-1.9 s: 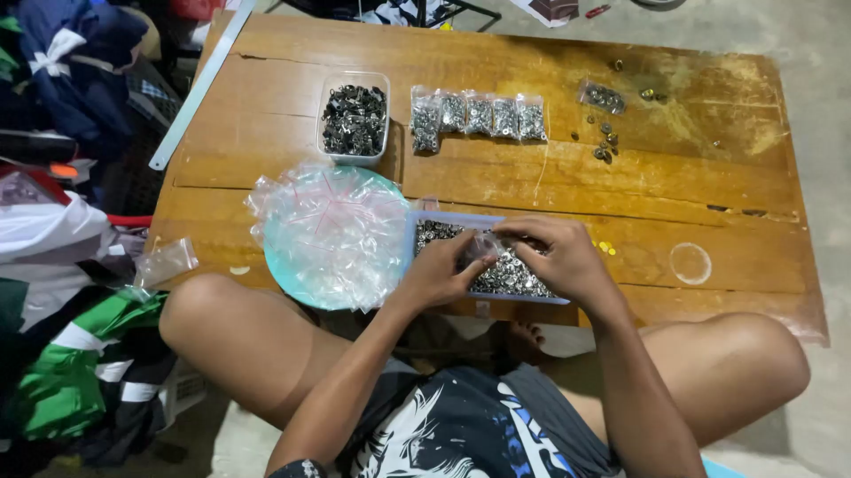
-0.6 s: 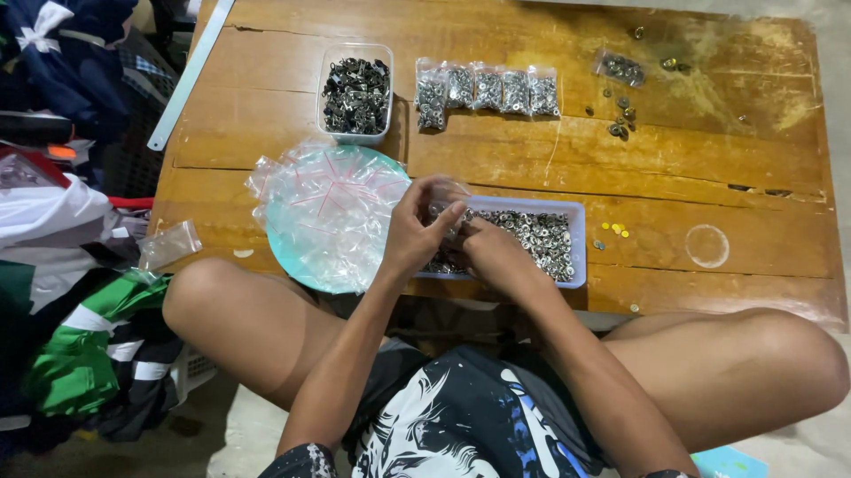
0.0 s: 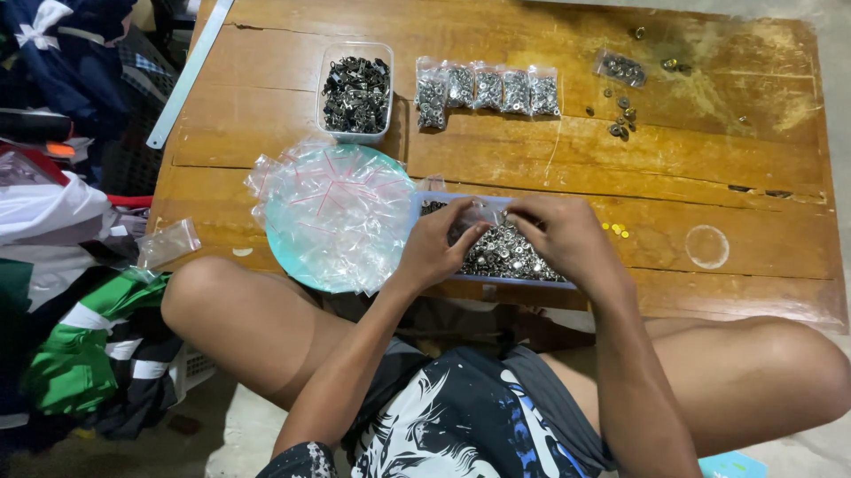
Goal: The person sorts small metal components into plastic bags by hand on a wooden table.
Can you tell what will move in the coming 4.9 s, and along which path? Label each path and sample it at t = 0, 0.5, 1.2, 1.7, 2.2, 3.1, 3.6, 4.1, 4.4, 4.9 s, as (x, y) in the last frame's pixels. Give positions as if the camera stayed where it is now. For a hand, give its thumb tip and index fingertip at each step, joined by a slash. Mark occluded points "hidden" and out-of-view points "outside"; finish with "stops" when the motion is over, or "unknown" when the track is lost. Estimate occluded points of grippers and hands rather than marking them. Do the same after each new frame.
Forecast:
left hand: (487, 226)/(483, 203) (493, 242)/(490, 209) (489, 241)/(488, 210) (494, 242)/(490, 209) (483, 226)/(479, 203) (482, 223)/(479, 202) (489, 237)/(485, 209) (489, 238)/(487, 211) (489, 232)/(486, 210) (489, 230)/(484, 207)
right hand: (512, 220)/(504, 210) (507, 214)/(497, 200) (512, 223)/(495, 210) (498, 215)/(487, 204) (524, 237)/(511, 229) (522, 234)/(511, 224) (533, 222)/(515, 204) (524, 219)/(511, 201) (521, 232)/(509, 215) (517, 245)/(507, 226)

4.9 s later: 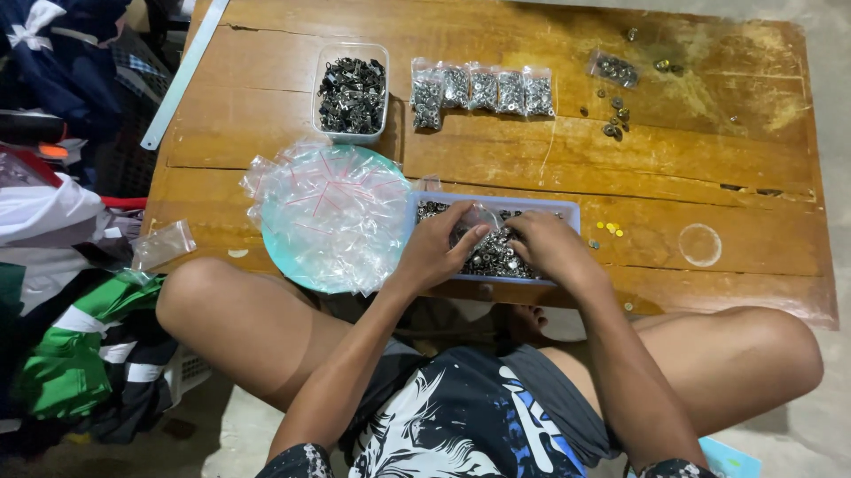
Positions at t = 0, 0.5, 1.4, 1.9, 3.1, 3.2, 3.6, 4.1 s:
right hand: (514, 245)/(504, 225) (527, 227)/(517, 219) (512, 221)/(501, 203) (512, 203)/(495, 188) (509, 239)/(499, 229) (508, 239)/(499, 227) (508, 233)/(505, 231) (511, 209)/(506, 209)

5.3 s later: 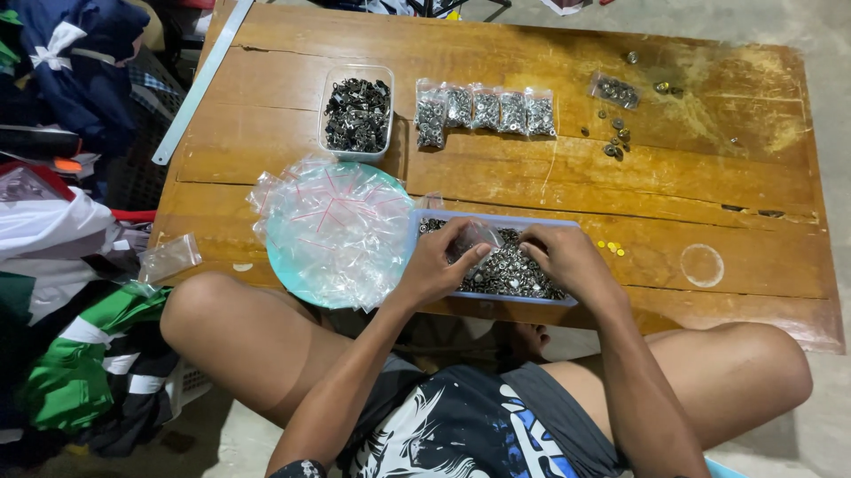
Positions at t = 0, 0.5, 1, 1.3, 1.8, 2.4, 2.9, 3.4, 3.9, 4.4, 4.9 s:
left hand: (488, 246)/(483, 227) (487, 247)/(482, 228) (489, 251)/(484, 230) (494, 256)/(490, 230) (482, 254)/(480, 223) (491, 256)/(482, 225) (494, 264)/(490, 235) (482, 255)/(480, 219) (484, 245)/(475, 217) stops
right hand: (521, 249)/(516, 242) (526, 251)/(519, 247) (520, 235)/(513, 227) (512, 232)/(514, 222) (507, 255)/(500, 242) (509, 253)/(499, 239) (510, 239)/(506, 228) (526, 251)/(510, 244) (524, 254)/(509, 244) (520, 247)/(510, 236) (498, 271)/(492, 255)

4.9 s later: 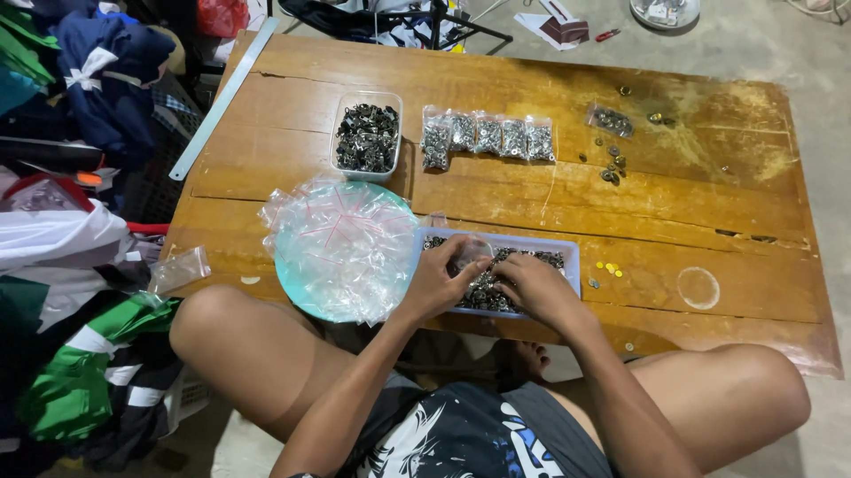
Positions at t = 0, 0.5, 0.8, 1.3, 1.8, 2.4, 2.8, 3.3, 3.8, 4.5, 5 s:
small clear zip bag: (472, 255) (476, 256) (478, 256) (478, 257) (478, 257) (478, 257) (481, 258) (487, 262) (490, 263) (477, 258) (474, 254)
left hand: (490, 261)/(482, 250) (491, 263)/(489, 248) (495, 266)/(487, 256) (495, 264)/(489, 254) (494, 267)/(490, 255) (494, 266)/(487, 257) (495, 267)/(488, 254) (499, 276)/(492, 255) (500, 275)/(493, 258) (494, 272)/(488, 246) (493, 265)/(478, 254)
right hand: (500, 288)/(494, 273) (506, 279)/(498, 268) (511, 276)/(497, 269) (501, 287)/(498, 275) (504, 278)/(504, 267) (518, 258)/(513, 246) (523, 259)/(513, 241) (514, 264)/(505, 246) (519, 250)/(507, 232) (508, 280)/(495, 269) (511, 274)/(500, 264)

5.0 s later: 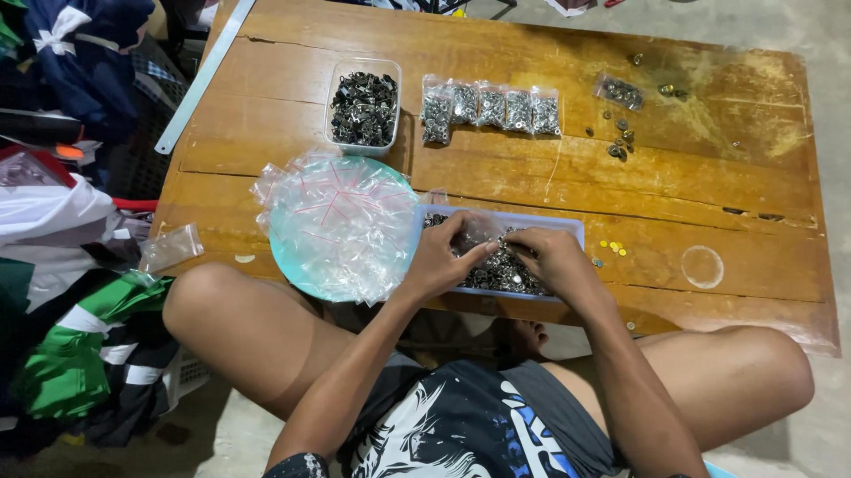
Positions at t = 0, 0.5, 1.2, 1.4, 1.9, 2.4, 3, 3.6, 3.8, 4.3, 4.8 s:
small clear zip bag: (477, 232) (480, 237) (494, 245) (494, 247) (494, 247) (485, 234) (489, 240) (494, 246) stops
left hand: (497, 243)/(481, 232) (499, 241)/(493, 232) (504, 262)/(500, 239) (501, 263)/(499, 238) (504, 261)/(500, 236) (499, 253)/(494, 221) (499, 254)/(496, 229) stops
right hand: (514, 252)/(502, 242) (516, 250)/(507, 239) (516, 240)/(512, 226) (513, 237)/(515, 227) (528, 225)/(520, 219) (516, 266)/(506, 254) (525, 243)/(515, 229) (522, 237)/(509, 221) (519, 237)/(511, 221) (541, 240)/(515, 227) (534, 236)/(515, 222)

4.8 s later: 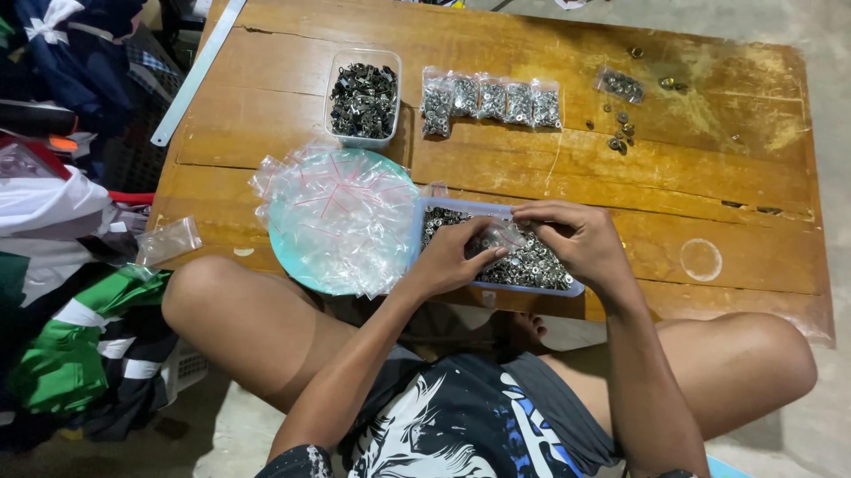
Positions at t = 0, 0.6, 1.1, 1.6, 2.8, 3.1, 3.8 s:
small clear zip bag: (496, 238) (497, 239) (498, 238) (497, 239) (484, 228) (475, 225) (470, 229)
left hand: (504, 250)/(500, 222) (503, 252)/(502, 225) (503, 252)/(502, 224) (502, 254)/(503, 225) (494, 239)/(492, 217) (497, 236)/(488, 218) (492, 231)/(490, 220)
right hand: (536, 228)/(517, 213) (528, 231)/(517, 215) (524, 235)/(516, 224) (522, 229)/(513, 222) (507, 261)/(501, 243) (516, 250)/(506, 235) (507, 261)/(494, 247)

